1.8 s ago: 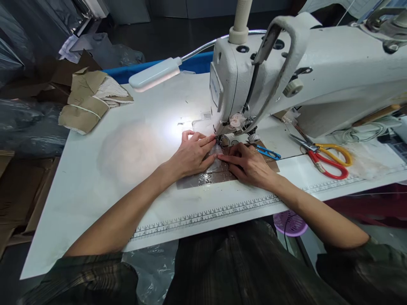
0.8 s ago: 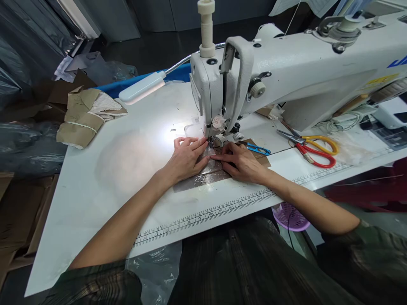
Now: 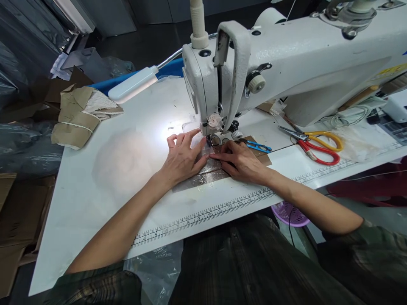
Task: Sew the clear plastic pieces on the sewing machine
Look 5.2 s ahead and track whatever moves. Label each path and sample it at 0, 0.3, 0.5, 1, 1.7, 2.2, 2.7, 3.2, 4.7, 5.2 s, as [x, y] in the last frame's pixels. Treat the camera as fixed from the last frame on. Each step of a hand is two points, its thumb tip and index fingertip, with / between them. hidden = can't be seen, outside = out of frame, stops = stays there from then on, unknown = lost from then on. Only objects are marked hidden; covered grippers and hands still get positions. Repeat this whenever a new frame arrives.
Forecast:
sheer translucent piece: [207, 151] [206, 150] [206, 151] [206, 150] [205, 148] [205, 147] [204, 143] [204, 141] [193, 126] hidden
left hand: [206, 155]/[207, 142] [206, 166]/[208, 166] [206, 167]/[209, 168] [206, 165]/[209, 167] [208, 168]/[210, 167] [206, 169]/[209, 163] [207, 167]/[210, 157] [210, 164]/[208, 152] [191, 111]/[190, 115] unknown
right hand: [221, 162]/[209, 158] [222, 161]/[209, 158] [221, 162]/[210, 158] [222, 161]/[209, 157] [222, 162]/[210, 157] [221, 160]/[209, 154] [217, 157]/[210, 151] [218, 157]/[211, 150] [234, 147]/[229, 141] [234, 150]/[227, 146]

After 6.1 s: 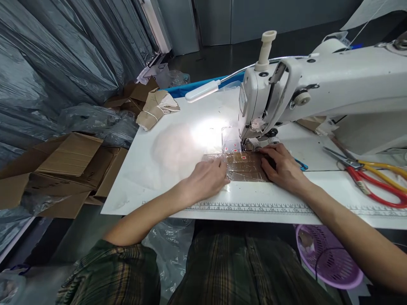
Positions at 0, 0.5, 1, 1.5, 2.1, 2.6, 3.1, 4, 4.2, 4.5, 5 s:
sheer translucent piece: [221, 168] [225, 168] [220, 167] [219, 168] [236, 166] [237, 165] [237, 164] [239, 169] [232, 168] [214, 162] [174, 144]
left hand: [229, 182]/[220, 178] [218, 161]/[215, 154] [209, 160]/[200, 158] [181, 159]/[181, 159] [227, 160]/[225, 160] [232, 149]/[221, 155] [221, 145]/[218, 151] [238, 193]/[245, 188] [233, 195]/[235, 186] [212, 192]/[214, 188] [157, 165]/[157, 156]
right hand: [263, 160]/[256, 151] [258, 172]/[248, 166] [219, 193]/[209, 187] [238, 169]/[230, 164] [252, 169]/[253, 171] [256, 158]/[257, 159] unknown

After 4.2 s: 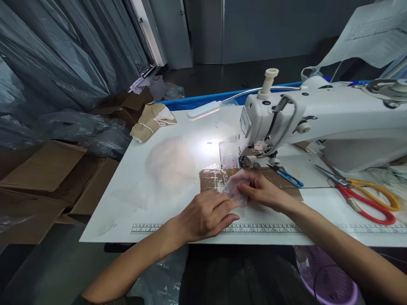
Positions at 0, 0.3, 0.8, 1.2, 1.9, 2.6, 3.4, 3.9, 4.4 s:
sheer translucent piece: [235, 187] [216, 180] [173, 159] hidden hidden hidden hidden hidden hidden
sheer translucent piece: hidden hidden hidden [171, 172] [233, 178] [244, 202] [235, 168] [242, 179] [242, 176]
left hand: [239, 218]/[240, 207] [217, 214]/[218, 210] [156, 183]/[156, 173] [166, 166]/[163, 171] [207, 167]/[218, 156] [246, 189]/[252, 186] [231, 152]/[235, 154] [242, 186]/[250, 180] [241, 180]/[240, 179]
right hand: [235, 188]/[228, 182] [214, 165]/[204, 156] [177, 142]/[175, 126] [179, 171]/[179, 173] [243, 170]/[245, 177] [245, 204]/[239, 202] [249, 175]/[249, 175] [246, 186]/[242, 185] [254, 172]/[247, 171]

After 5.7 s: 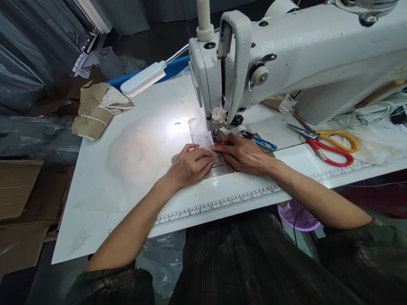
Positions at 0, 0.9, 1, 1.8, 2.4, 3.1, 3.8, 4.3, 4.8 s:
sheer translucent piece: [215, 158] [213, 160] [214, 159] [214, 160] [209, 161] [211, 158] [212, 158] [213, 150] [211, 149]
left hand: [211, 163]/[213, 164] [210, 162]/[213, 164] [211, 162]/[212, 164] [213, 164]/[213, 166] [202, 149]/[205, 148] [211, 158]/[213, 149] [214, 163]/[214, 149] [212, 152]/[213, 142] [212, 150]/[215, 142]
right hand: [224, 154]/[213, 149] [227, 159]/[213, 156] [227, 157]/[213, 154] [228, 163]/[214, 163] [227, 163]/[215, 164] [226, 162]/[215, 163] [227, 162]/[214, 162] [225, 159]/[215, 157] [224, 157]/[215, 156]

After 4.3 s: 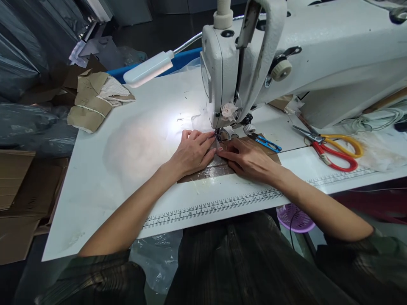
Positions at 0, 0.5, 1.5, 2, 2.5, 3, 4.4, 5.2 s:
left hand: [215, 151]/[216, 141] [215, 149]/[218, 141] [213, 155]/[216, 155] [215, 160]/[217, 160] stops
right hand: [228, 159]/[218, 156] [228, 157]/[218, 155] [229, 156]/[217, 154] [229, 155]/[217, 153] [229, 155]/[217, 153] [234, 147]/[221, 144] [229, 152]/[217, 146] [230, 153]/[216, 149]

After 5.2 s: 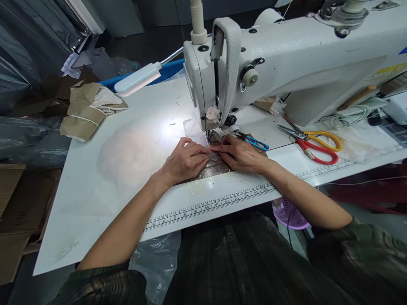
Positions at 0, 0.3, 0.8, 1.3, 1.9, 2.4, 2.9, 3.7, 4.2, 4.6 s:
left hand: [207, 158]/[209, 162] [206, 158]/[209, 161] [208, 159]/[210, 161] [208, 159]/[209, 161] [206, 152]/[207, 149] [208, 155]/[208, 148] [207, 150]/[208, 143] stops
right hand: [221, 153]/[208, 151] [221, 154]/[208, 151] [226, 156]/[211, 153] [223, 160]/[211, 158] [223, 161]/[211, 158] [223, 161]/[212, 160] [221, 157]/[211, 154] stops

